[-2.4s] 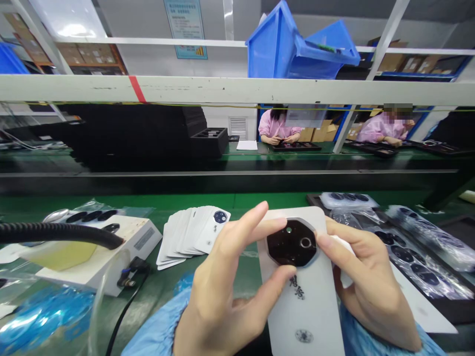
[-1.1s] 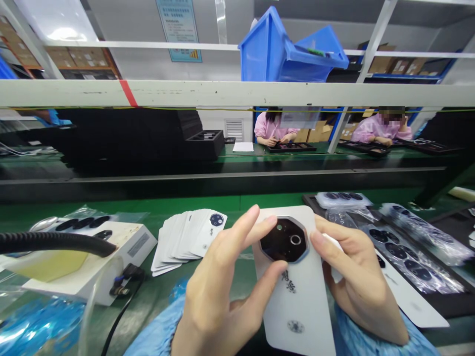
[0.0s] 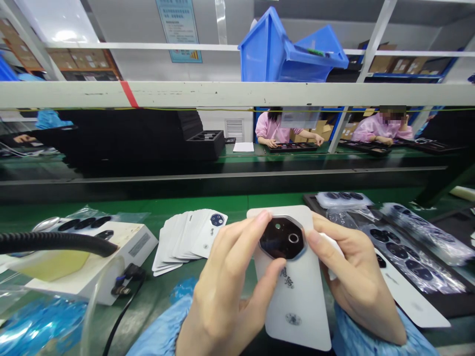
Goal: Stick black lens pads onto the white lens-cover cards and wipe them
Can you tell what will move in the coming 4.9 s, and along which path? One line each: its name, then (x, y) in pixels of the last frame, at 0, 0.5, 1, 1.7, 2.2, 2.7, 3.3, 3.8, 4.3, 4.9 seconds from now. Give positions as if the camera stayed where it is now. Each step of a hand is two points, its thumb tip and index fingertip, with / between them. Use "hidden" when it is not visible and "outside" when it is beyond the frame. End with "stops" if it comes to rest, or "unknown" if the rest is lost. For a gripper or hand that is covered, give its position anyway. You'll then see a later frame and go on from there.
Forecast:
white cover card with black lens: (289, 279) (285, 268) (282, 267) (278, 261) (278, 260) (277, 260) (276, 260) (277, 257) (275, 260) (277, 266)
small white wiping cloth: (331, 247) (329, 245) (324, 247) (320, 244) (321, 243) (321, 243) (320, 246) (321, 243) (321, 246) (322, 248)
left hand: (270, 262)/(265, 215) (268, 248)/(260, 224) (270, 249)/(254, 229) (268, 247)/(261, 219) (266, 245)/(259, 218) (264, 245)/(261, 218) (259, 247)/(257, 220) (265, 246)/(260, 217) (260, 244)/(262, 217) (258, 247)/(264, 221)
right hand: (309, 232)/(301, 255) (307, 228)/(297, 249) (301, 230)/(313, 265) (297, 229)/(302, 257) (297, 227)/(299, 254) (297, 230)/(301, 256) (294, 230)/(303, 258) (296, 227)/(310, 256) (295, 231)/(302, 256) (295, 233)/(303, 259)

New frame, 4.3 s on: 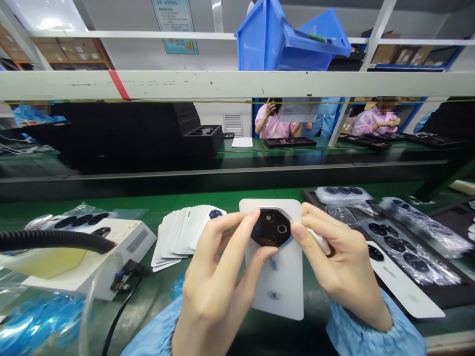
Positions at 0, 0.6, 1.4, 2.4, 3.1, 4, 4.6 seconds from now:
white cover card with black lens: (273, 257) (275, 263) (270, 263) (275, 271) (274, 278) (276, 280) (279, 283)
left hand: (257, 240)/(259, 213) (256, 244)/(261, 217) (253, 246)/(258, 222) (272, 238)/(250, 187) (258, 233)/(274, 239) (256, 239)/(275, 238) (254, 243)/(274, 249)

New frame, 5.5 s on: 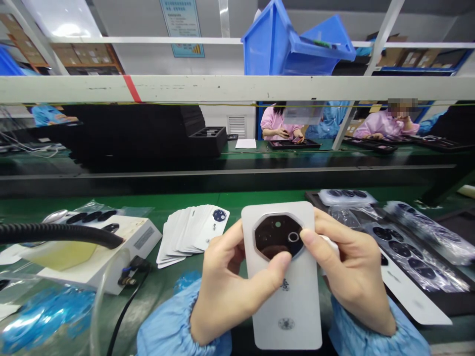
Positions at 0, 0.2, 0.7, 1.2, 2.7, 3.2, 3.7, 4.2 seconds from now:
white cover card with black lens: (282, 276) (282, 277) (281, 277) (286, 250) (391, 285) (391, 283) (392, 280) (393, 280)
small white wiping cloth: (331, 246) (328, 244) (327, 244) (378, 251) (429, 292) (403, 271) (375, 249) (288, 239)
empty clear plastic sheet: hidden hidden hidden hidden (259, 237) (259, 237) (259, 237) (268, 231)
left hand: (282, 251)/(280, 236) (280, 244)/(278, 239) (264, 234)/(273, 246) (283, 218)/(270, 205) (412, 328)/(388, 281) (423, 333)/(381, 284) (225, 228)/(220, 221) (266, 241)/(259, 229)
right hand: (303, 230)/(311, 262) (300, 229)/(303, 256) (301, 229)/(305, 258) (355, 240)/(349, 243) (403, 287)/(416, 298) unknown

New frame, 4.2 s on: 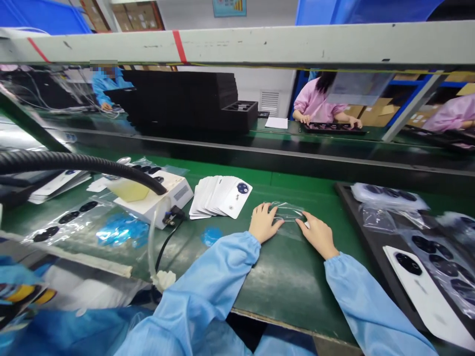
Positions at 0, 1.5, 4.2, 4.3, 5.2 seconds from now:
small white wiping cloth: (307, 224) (300, 236) (300, 236) (300, 236) (303, 238)
plastic sheet of black lens pads: (444, 265) (444, 265) (444, 265) (444, 265) outside
left hand: (283, 221)/(278, 208) (280, 216)/(290, 215) (347, 265)/(336, 271) (353, 262)/(346, 267) (301, 243)/(304, 232)
right hand: (299, 220)/(301, 214) (267, 226)/(263, 208) outside outside outside/(474, 248)

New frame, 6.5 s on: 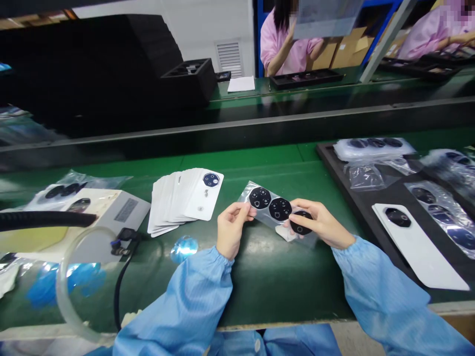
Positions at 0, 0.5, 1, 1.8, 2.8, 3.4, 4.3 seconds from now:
plastic sheet of black lens pads: (279, 210) (259, 203) (257, 209) (259, 210) (257, 211) (268, 206) (259, 193)
left hand: (250, 205)/(251, 208) (232, 194)/(234, 206) (260, 209)/(271, 222) (268, 217)/(267, 226) (268, 217)/(268, 228) (271, 231)/(272, 241) (237, 201)/(240, 200)
right hand: (290, 217)/(285, 213) (296, 229)/(282, 206) (283, 218)/(272, 212) (274, 234)/(265, 220) (278, 220)/(282, 230) (282, 210)/(280, 211) (280, 208)/(278, 205)

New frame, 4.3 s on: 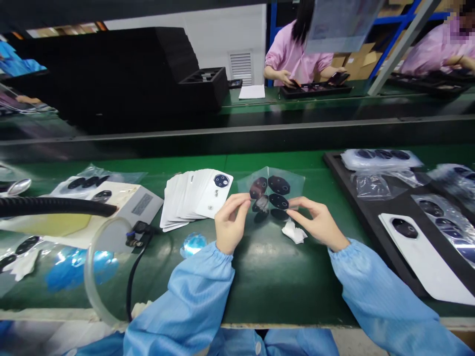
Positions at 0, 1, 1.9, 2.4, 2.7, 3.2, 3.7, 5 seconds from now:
clear protective film: hidden hidden hidden hidden hidden hidden (260, 188) (307, 184)
left hand: (249, 201)/(251, 201) (255, 207)/(250, 198) (245, 192)/(245, 195) (250, 199)/(249, 197) (248, 197)/(250, 196) (243, 197)/(241, 201) (242, 200)/(241, 203) (247, 200)/(250, 186)
right hand: (289, 210)/(286, 207) (297, 193)/(297, 182) (274, 179)/(270, 177) (245, 192)/(251, 197) (245, 191)/(251, 196) (253, 190)/(255, 192) (255, 192)/(257, 191) (333, 185)/(326, 180)

